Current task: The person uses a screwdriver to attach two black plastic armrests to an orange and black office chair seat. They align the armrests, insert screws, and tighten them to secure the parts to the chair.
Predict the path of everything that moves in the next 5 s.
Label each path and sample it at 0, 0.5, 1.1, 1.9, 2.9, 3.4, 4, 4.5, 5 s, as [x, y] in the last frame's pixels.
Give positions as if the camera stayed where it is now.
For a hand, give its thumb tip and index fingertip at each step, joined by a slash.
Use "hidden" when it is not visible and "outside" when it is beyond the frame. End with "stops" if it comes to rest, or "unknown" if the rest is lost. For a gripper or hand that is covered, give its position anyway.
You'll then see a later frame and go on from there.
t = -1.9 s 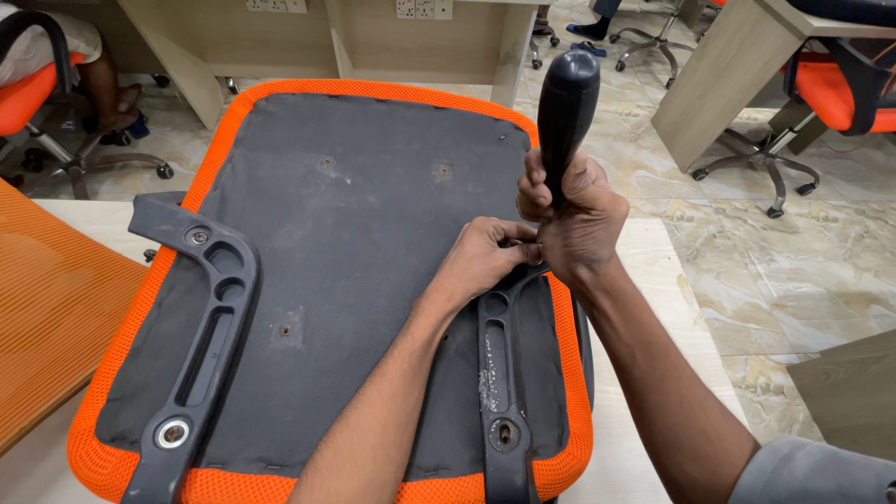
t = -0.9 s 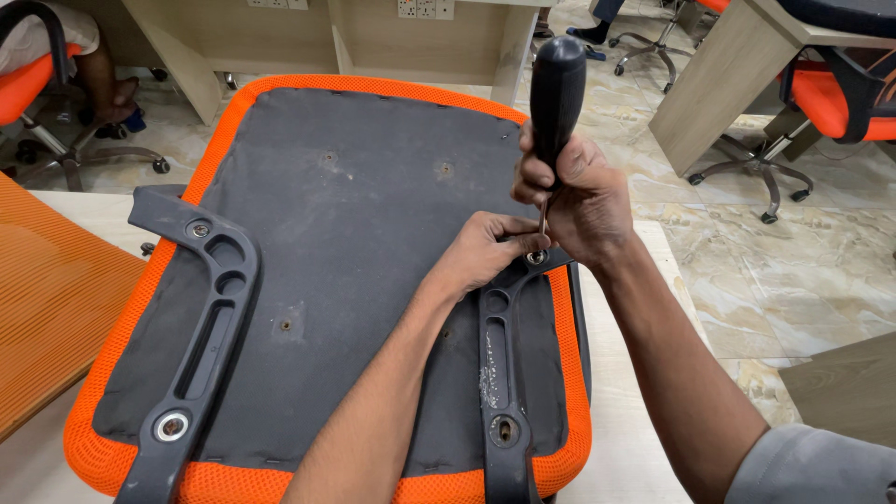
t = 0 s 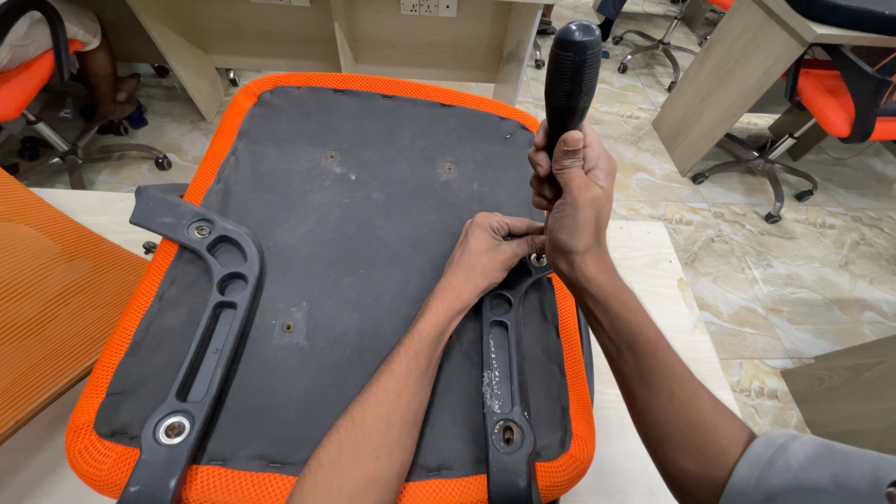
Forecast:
black-handled screwdriver: [563, 126] [559, 115] [576, 121] [577, 119] [553, 132] [534, 131] [550, 180] [573, 263] [550, 301]
black plastic armrest with white marks: [503, 358] [503, 358] [503, 358] [503, 358] [503, 358] [477, 371] [441, 381] stops
small metal screw: [539, 259] [540, 259] [538, 260] [539, 260] hidden hidden [477, 276] [477, 276] hidden
left hand: [544, 239]/[550, 229] [541, 243]/[546, 236] [553, 244]/[553, 242] [553, 247]/[551, 239] [532, 250]/[545, 244] [529, 259]/[530, 253] [485, 319]/[478, 259] [499, 309]/[484, 264] [471, 277]/[469, 258]
right hand: [577, 126]/[541, 148] [551, 128]/[532, 138] [598, 127]/[552, 142] [593, 139]/[557, 144] [552, 146]/[524, 145] [566, 117]/[529, 162] [578, 160]/[533, 185] [552, 237]/[559, 256] [515, 298]/[510, 297]

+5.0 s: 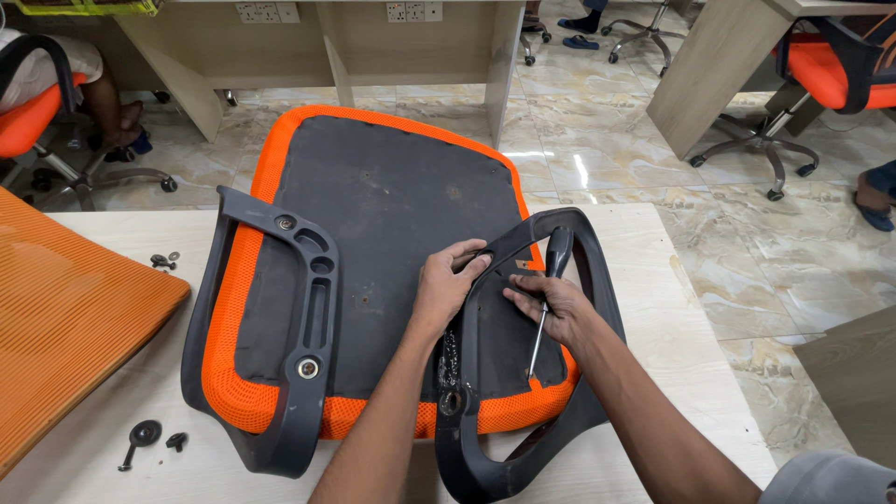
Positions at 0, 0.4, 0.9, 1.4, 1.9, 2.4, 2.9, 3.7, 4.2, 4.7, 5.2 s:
black-handled screwdriver: [552, 277] [541, 292] [516, 292] [518, 292] [532, 282] [491, 265] [290, 364] [175, 441] [189, 422] [136, 437] [124, 444]
small metal screw: hidden hidden hidden [485, 258] [453, 246] hidden hidden hidden hidden hidden hidden
left hand: [485, 257]/[481, 242] [481, 259]/[481, 253] [484, 259]/[482, 255] [477, 248]/[474, 243] [450, 240]/[450, 227] [440, 253]/[448, 235] [252, 380]/[232, 326] [84, 490]/[105, 472] [150, 444]/[113, 429] [131, 449]/[137, 441] [115, 448]/[120, 438]
right hand: [521, 276]/[516, 276] [515, 277]/[506, 270] [498, 275]/[496, 267] [504, 265]/[500, 271] [525, 255]/[520, 265] [453, 258]/[449, 256] [247, 384]/[256, 383] [151, 468]/[156, 454] [163, 435]/[170, 425] [109, 436]/[121, 428] [105, 448]/[121, 411]

